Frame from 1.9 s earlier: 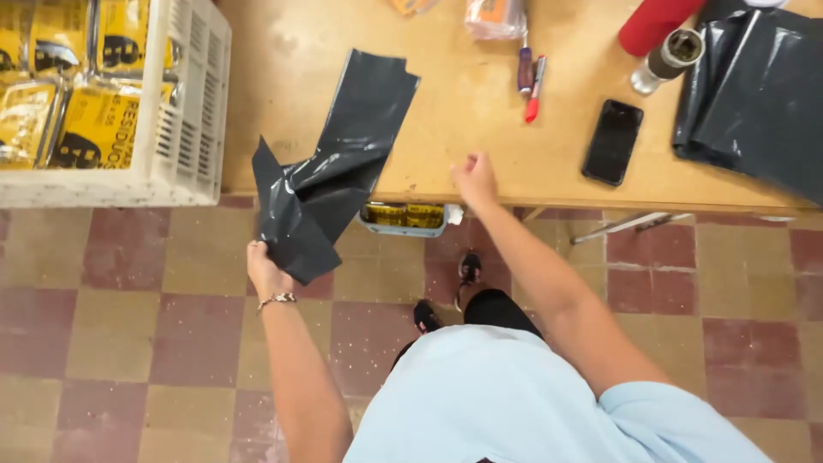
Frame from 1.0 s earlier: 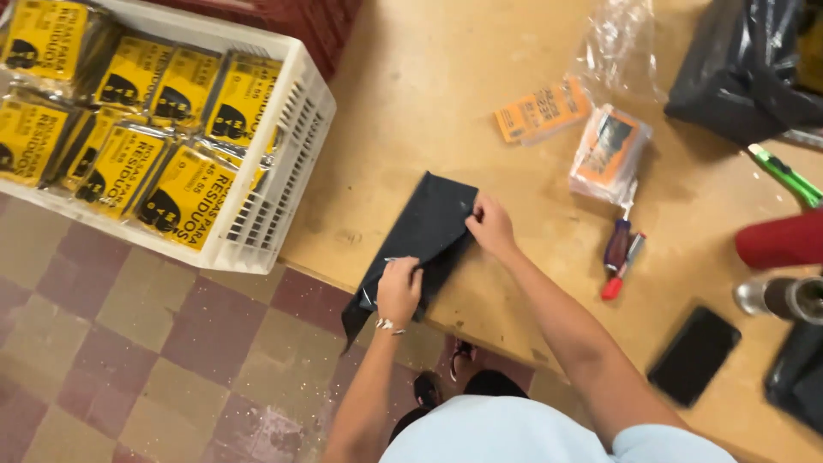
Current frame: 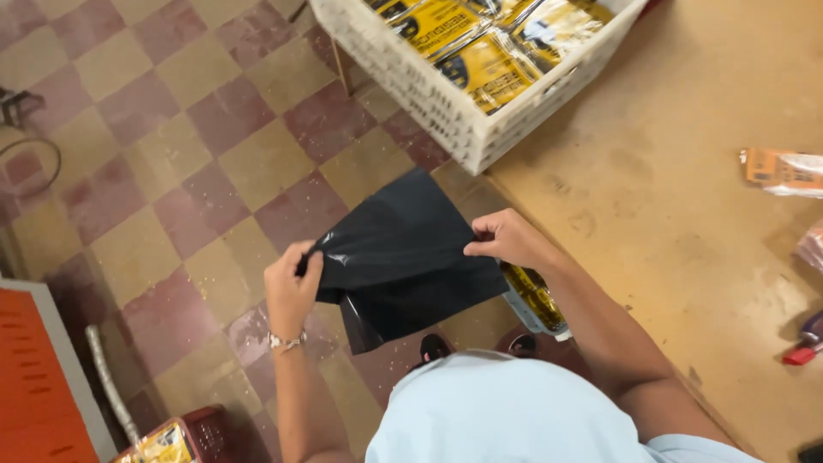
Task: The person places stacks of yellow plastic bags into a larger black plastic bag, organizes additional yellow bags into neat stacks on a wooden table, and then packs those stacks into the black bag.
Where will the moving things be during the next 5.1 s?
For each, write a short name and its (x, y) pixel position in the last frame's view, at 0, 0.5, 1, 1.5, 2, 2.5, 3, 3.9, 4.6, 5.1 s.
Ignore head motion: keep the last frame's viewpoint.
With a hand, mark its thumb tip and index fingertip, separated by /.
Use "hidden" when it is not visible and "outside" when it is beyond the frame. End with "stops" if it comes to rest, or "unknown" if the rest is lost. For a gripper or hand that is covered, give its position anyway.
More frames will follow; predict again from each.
empty black plastic bag: (401, 257) (342, 279) (380, 270) (428, 258) (454, 263) (562, 213) (691, 298) (736, 80) (741, 58) (741, 58)
left hand: (317, 251)/(318, 248) (379, 284)/(373, 287) (392, 291)/(387, 300) (276, 235)/(283, 242) (466, 193)/(463, 186) (515, 282)/(496, 262) (677, 82)/(682, 70) outside outside outside
right hand: (465, 250)/(483, 249) (379, 290)/(381, 281) (386, 315)/(399, 302) (567, 234)/(579, 241) (427, 328)/(443, 296) (636, 349)/(653, 332) outside outside outside outside

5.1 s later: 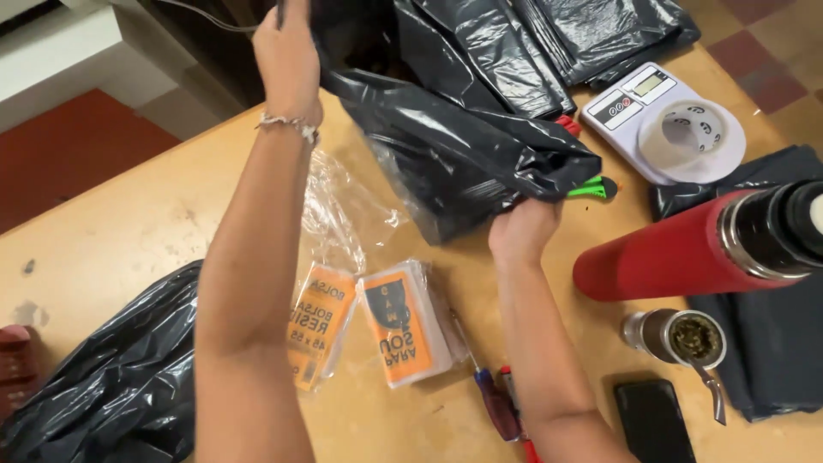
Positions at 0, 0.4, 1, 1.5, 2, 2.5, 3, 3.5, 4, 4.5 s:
black plastic bag with yellow packs: (444, 135) (461, 158) (379, 159) (282, 399) (325, 453) (333, 414) (331, 454) (328, 422) (330, 419) (310, 428)
left hand: outside/(286, 36) (324, 36)/(327, 29) outside outside outside outside outside outside outside outside
right hand: (493, 181)/(506, 156) (480, 209)/(495, 176) (456, 242)/(470, 178) outside/(223, 440) outside outside outside outside outside outside

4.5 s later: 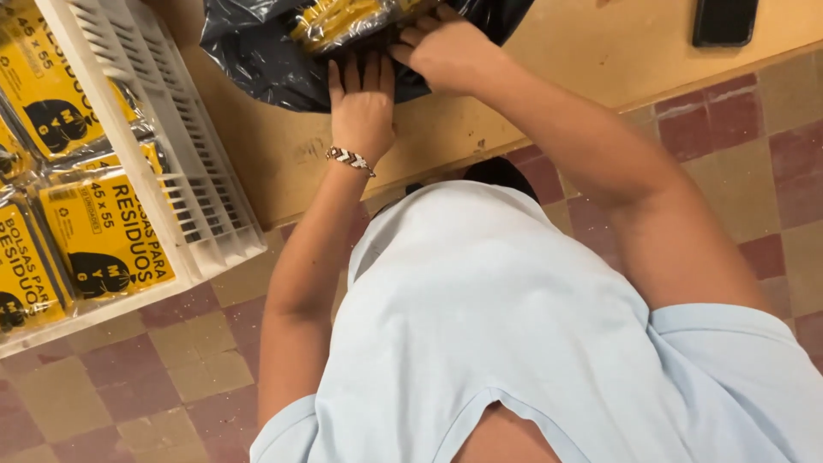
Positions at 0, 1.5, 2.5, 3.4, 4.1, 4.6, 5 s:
black plastic bag with yellow packs: (347, 39) (323, 45) (309, 49) (315, 47) (348, 38) outside outside
left hand: (385, 119)/(385, 58) (337, 85)/(352, 68) (319, 105)/(322, 90) (340, 105)/(334, 84) (338, 112)/(334, 87) (321, 89)/(306, 59) (223, 16)/(225, 11)
right hand: (427, 67)/(395, 50) (401, 81)/(405, 78) (402, 118)/(386, 84) (400, 102)/(384, 72) (411, 104)/(384, 50) (476, 68)/(501, 21) outside

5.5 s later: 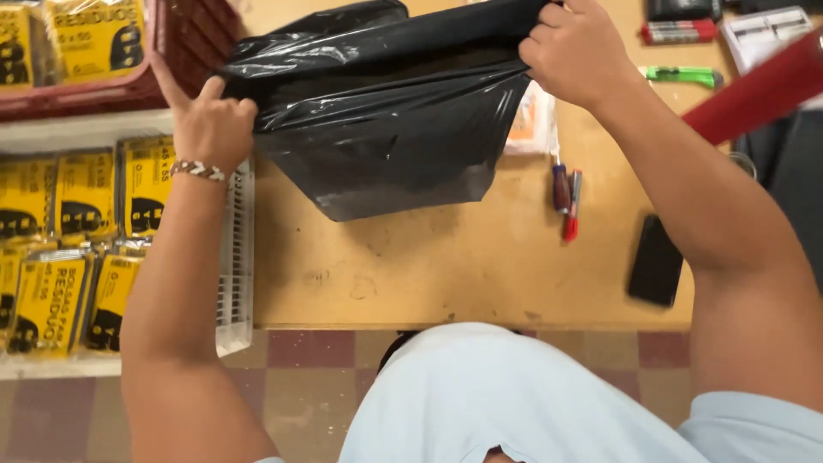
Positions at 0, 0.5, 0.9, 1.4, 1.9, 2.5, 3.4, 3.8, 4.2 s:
black plastic bag with yellow packs: (392, 122) (388, 125) (385, 120) (398, 111) (396, 105) (394, 93) (379, 116) stops
left hand: (246, 104)/(245, 137) (279, 168)/(293, 149) (263, 181)/(268, 184) (318, 120)/(323, 122) (352, 109)/(347, 87) (333, 124)/(331, 87) (347, 368)/(354, 366) outside (40, 299)/(14, 296)
right hand: (545, 49)/(547, 59) (498, 89)/(497, 108) (486, 115)/(507, 76) (370, 101)/(366, 64) (384, 87)/(379, 62) (352, 93)/(343, 60) (84, 269)/(76, 239) (49, 288)/(67, 236) (45, 300)/(74, 248)

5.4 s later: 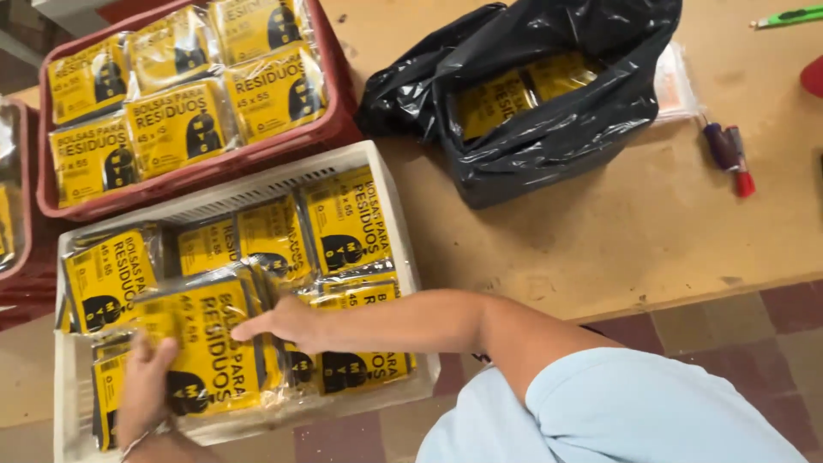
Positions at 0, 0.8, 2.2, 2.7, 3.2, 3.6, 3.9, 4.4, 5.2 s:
stack of yellow bag packs: (206, 345) (705, 232) (722, 193) (728, 197) stops
yellow bag pack: hidden hidden (721, 199) (748, 212) (608, 268) (561, 267) (573, 262) (573, 262) hidden
yellow bag pack: hidden hidden hidden hidden (755, 207) (750, 206) (730, 218) (720, 260) (569, 264)
left hand: (179, 340)/(175, 324) (691, 234)/(663, 253) (683, 218)/(649, 213) (685, 217)/(672, 210) (567, 278)/(548, 263) (531, 277)/(504, 263) (677, 244)/(633, 238) (687, 262)/(668, 251) (576, 247)/(565, 237)
right hand: (230, 341)/(231, 327) (690, 227)/(644, 202) (732, 248)/(718, 230) (749, 204)/(780, 162) (632, 255)/(638, 252) (702, 241)/(705, 220) (710, 270)/(708, 235) (740, 255)/(758, 220) (650, 241)/(652, 223)

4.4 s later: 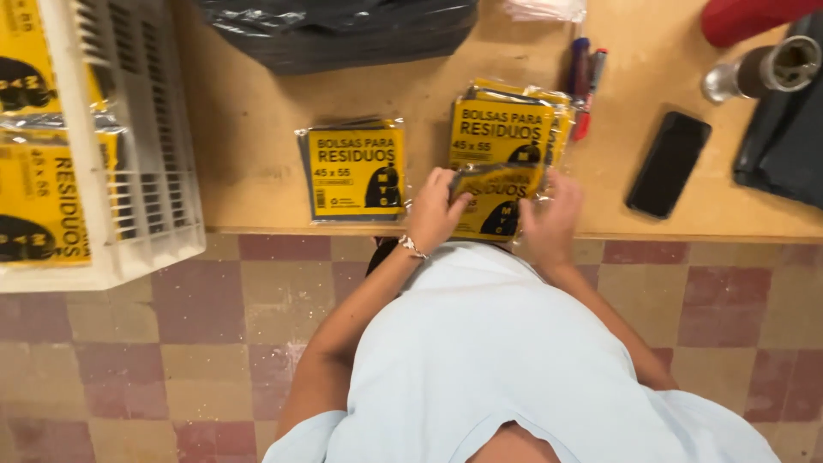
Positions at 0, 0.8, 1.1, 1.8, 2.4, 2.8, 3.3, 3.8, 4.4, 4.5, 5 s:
stack of yellow bag packs: (508, 131) (508, 131) (508, 131) (508, 131) (508, 131) (508, 131) (508, 131) (508, 131) (508, 131) (508, 131) (522, 143)
yellow bag pack: (495, 203) (360, 170) (359, 170) (359, 170) hidden hidden hidden hidden hidden hidden hidden
yellow bag pack: (502, 135) (498, 148) (503, 147) (526, 151) (367, 169) (360, 167) (360, 167) (360, 167) hidden hidden hidden
yellow bag pack: hidden hidden hidden hidden (515, 140) (517, 136) (529, 147) (524, 152) (365, 164) (368, 165) (360, 167)
left hand: (472, 197)/(462, 181) (374, 153)/(360, 138) (474, 160)/(466, 138) (511, 140)/(491, 116) (338, 163)/(311, 153) (490, 139)/(461, 110) (496, 158)/(487, 127) (506, 149)/(489, 135) (335, 160)/(316, 153) (339, 166)/(303, 145) (488, 143)/(474, 114)
right hand: (526, 201)/(549, 171) (449, 165)/(454, 146) (514, 167)/(527, 139) (553, 151)/(568, 126) (417, 162)/(417, 155) (515, 180)/(521, 153) (539, 177)/(555, 152) (536, 174)/(551, 149) (412, 165)/(413, 162) (435, 163)/(432, 157) (545, 161)/(567, 150)

